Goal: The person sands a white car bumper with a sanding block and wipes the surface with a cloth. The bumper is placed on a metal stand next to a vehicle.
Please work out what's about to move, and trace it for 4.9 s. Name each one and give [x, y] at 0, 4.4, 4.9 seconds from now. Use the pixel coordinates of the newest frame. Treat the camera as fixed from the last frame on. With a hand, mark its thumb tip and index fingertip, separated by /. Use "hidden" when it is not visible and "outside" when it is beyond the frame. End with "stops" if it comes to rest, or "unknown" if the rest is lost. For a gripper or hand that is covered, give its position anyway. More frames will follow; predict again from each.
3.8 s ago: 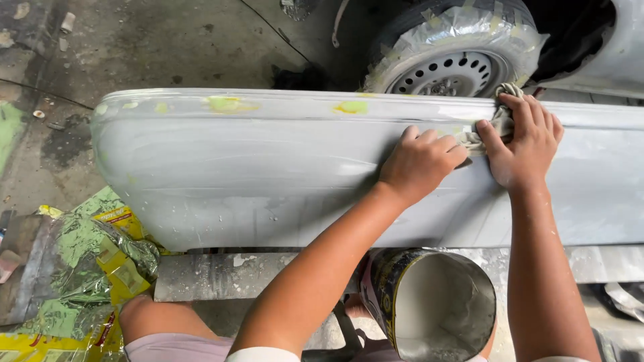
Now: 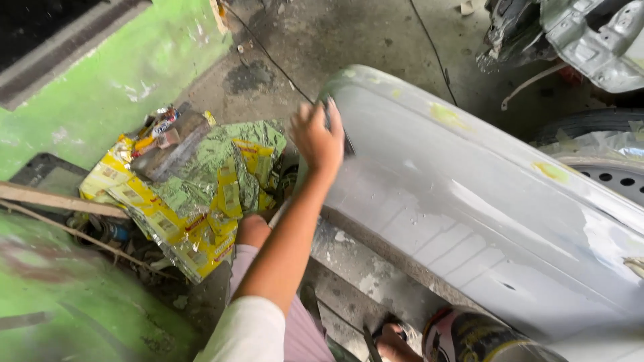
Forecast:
dark sanding block with sandpaper: [340, 139] hidden [358, 149]
left hand: [335, 110]/[332, 126] [368, 109]/[352, 126] [368, 106]/[354, 117]

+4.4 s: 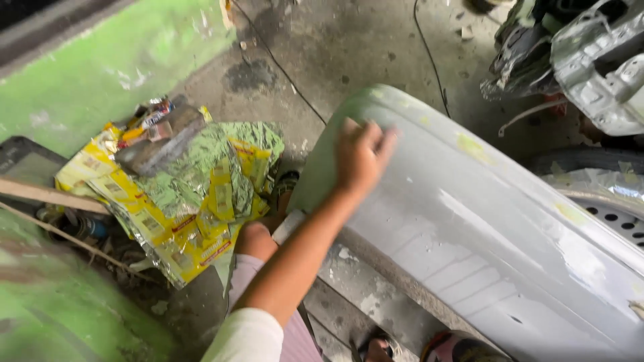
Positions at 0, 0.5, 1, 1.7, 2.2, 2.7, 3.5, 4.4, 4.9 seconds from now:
dark sanding block with sandpaper: hidden [380, 167] [332, 160] [339, 168] [508, 257] [317, 167] [337, 184] [433, 207] [408, 188]
crumpled beige cloth: hidden hidden hidden outside outside outside hidden [505, 221] [491, 165]
left hand: [397, 129]/[378, 145] [395, 126]/[378, 134] [340, 138]/[332, 154] [349, 137]/[333, 146] [525, 256]/[494, 251] [317, 146]/[313, 153] [338, 163]/[326, 168] [465, 172]/[440, 176] [471, 170]/[446, 174]

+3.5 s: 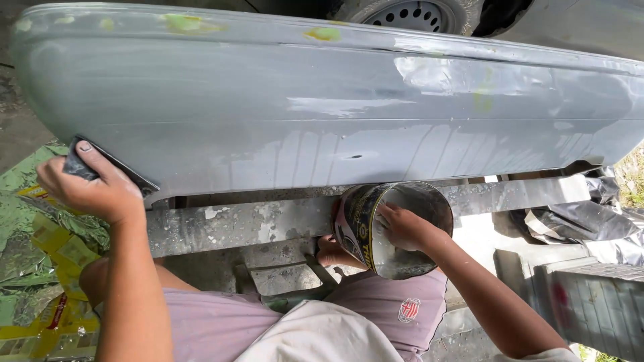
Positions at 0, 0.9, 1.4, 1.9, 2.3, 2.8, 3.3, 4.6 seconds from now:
dark sanding block with sandpaper: [106, 168] [208, 121] [170, 119] [131, 118] [100, 116] [194, 121] [211, 93] [198, 96]
crumpled beige cloth: hidden [278, 85] [235, 33] [226, 26] [105, 48] [227, 9] [254, 15] [245, 13]
left hand: [74, 147]/[74, 162] [201, 61]/[184, 84] [205, 54]/[188, 76] [211, 42]/[200, 62] [74, 79]/[79, 104] [181, 61]/[173, 79] [185, 28]/[178, 25] [194, 50]/[185, 57]
right hand: [388, 227]/[379, 219] [289, 101]/[262, 62] [242, 44]/[229, 16] [234, 34]/[212, 8] [116, 59]/[68, 29] [230, 10]/outside [250, 15]/[252, 7] [247, 24]/[252, 14]

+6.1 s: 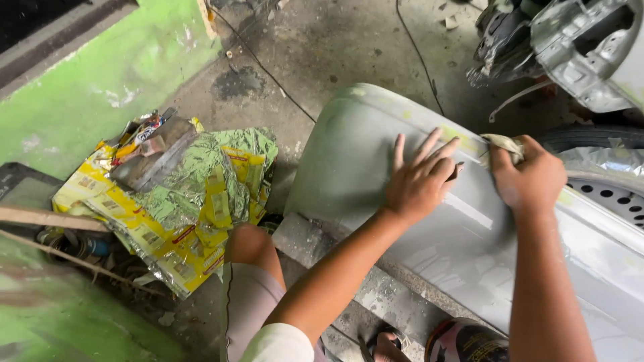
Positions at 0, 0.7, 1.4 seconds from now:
dark sanding block with sandpaper: [452, 174] [333, 179] [349, 198]
crumpled beige cloth: [503, 147] [509, 146] [522, 147]
left hand: [461, 166]/[446, 170] [331, 158]/[322, 167] [356, 182]/[341, 161]
right hand: [497, 146]/[504, 151] [504, 145]/[512, 155] [514, 144]/[523, 155]

